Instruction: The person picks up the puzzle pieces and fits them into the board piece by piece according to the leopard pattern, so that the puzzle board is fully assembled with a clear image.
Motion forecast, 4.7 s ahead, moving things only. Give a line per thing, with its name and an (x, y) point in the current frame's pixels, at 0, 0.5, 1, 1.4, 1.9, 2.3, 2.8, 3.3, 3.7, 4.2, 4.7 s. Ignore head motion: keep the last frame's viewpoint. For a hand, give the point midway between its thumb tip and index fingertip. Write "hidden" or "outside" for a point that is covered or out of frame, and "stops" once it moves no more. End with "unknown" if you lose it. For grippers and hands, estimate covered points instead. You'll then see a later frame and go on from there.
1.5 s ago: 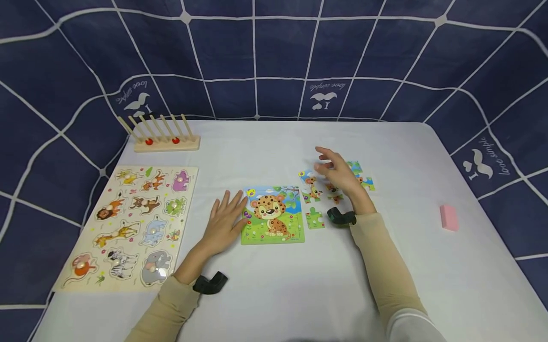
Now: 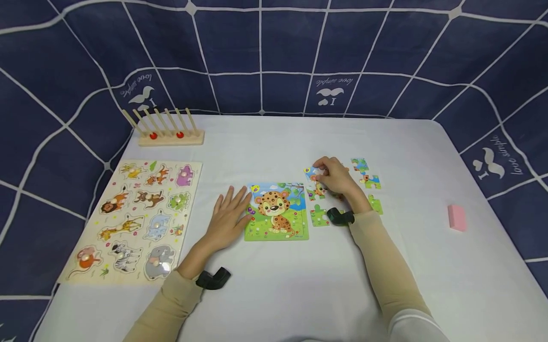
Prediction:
sky corner puzzle piece with yellow sun: (313, 173) (313, 173) (313, 172) (316, 171) (307, 171) (272, 186) (258, 192) stops
right hand: (313, 171) (314, 171) (317, 172) (321, 168) (310, 169) (274, 183) (260, 189) (258, 191) (258, 192) (258, 192) (264, 185)

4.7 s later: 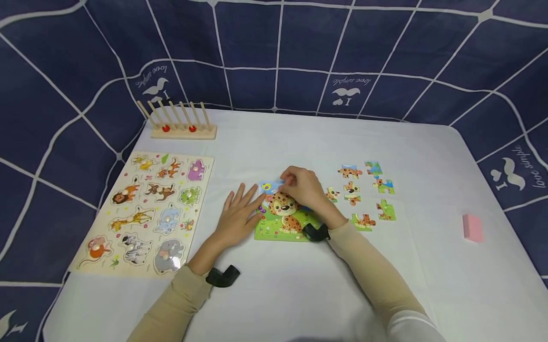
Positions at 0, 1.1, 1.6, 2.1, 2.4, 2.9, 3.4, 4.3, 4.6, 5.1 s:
puzzle piece with leopard forehead and sky: (349, 172) (349, 172) (350, 171) (350, 171) (350, 171) (350, 169) (351, 169) (295, 182) (287, 187) (285, 190)
right hand: (277, 184) (366, 160) (359, 166) (355, 170) (355, 171) (357, 170) (359, 168) (301, 179) (293, 182) (288, 189)

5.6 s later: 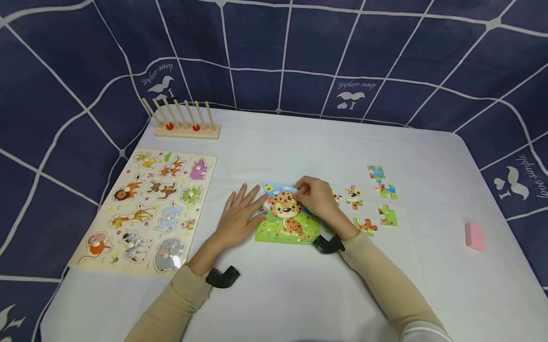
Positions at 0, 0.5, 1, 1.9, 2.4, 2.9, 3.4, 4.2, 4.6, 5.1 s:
blue corner puzzle piece with green leaves: (377, 172) (377, 172) (377, 172) (377, 172) (377, 172) (378, 172) (379, 171) (370, 167) (324, 184) (308, 194)
right hand: (291, 193) (291, 194) (304, 188) (388, 164) (384, 167) (380, 170) (380, 171) (375, 165) (329, 179) (308, 193)

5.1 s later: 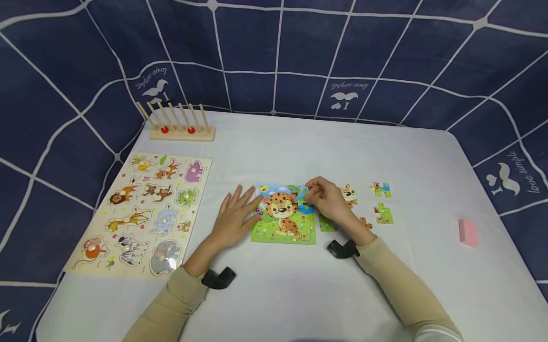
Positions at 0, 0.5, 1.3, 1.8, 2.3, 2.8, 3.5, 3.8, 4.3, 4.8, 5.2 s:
right hand: (303, 192) (302, 196) (303, 197) (303, 197) (303, 196) (302, 195) (307, 187) (332, 181) (351, 178) (341, 183) (329, 193)

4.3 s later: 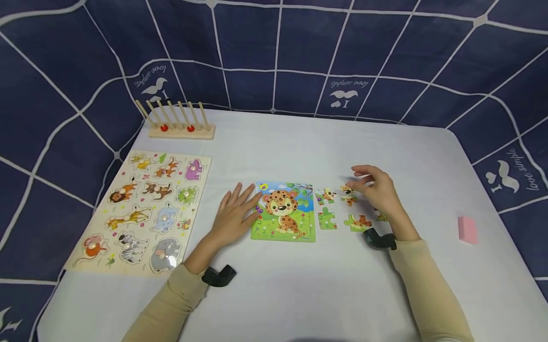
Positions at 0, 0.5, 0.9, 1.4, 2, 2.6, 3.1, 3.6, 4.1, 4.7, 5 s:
puzzle piece with leopard cheek and purple flowers: (325, 196) (325, 196) (325, 196) (326, 195) (328, 192) (314, 190) (276, 201) (269, 205) stops
right hand: (350, 176) (340, 181) (328, 191) (327, 196) (333, 189) (320, 187) (282, 200) (270, 205) stops

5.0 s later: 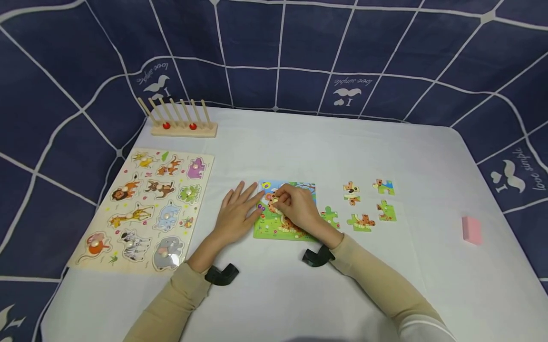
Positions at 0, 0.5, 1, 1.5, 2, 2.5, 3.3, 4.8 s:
puzzle piece with leopard face: (352, 193) (352, 193) (352, 193) (352, 193) (352, 193) (353, 191) (355, 190) (292, 198)
right hand: (272, 202) (281, 196) (343, 185) (371, 179) (362, 184) (354, 193) (356, 193) (296, 197)

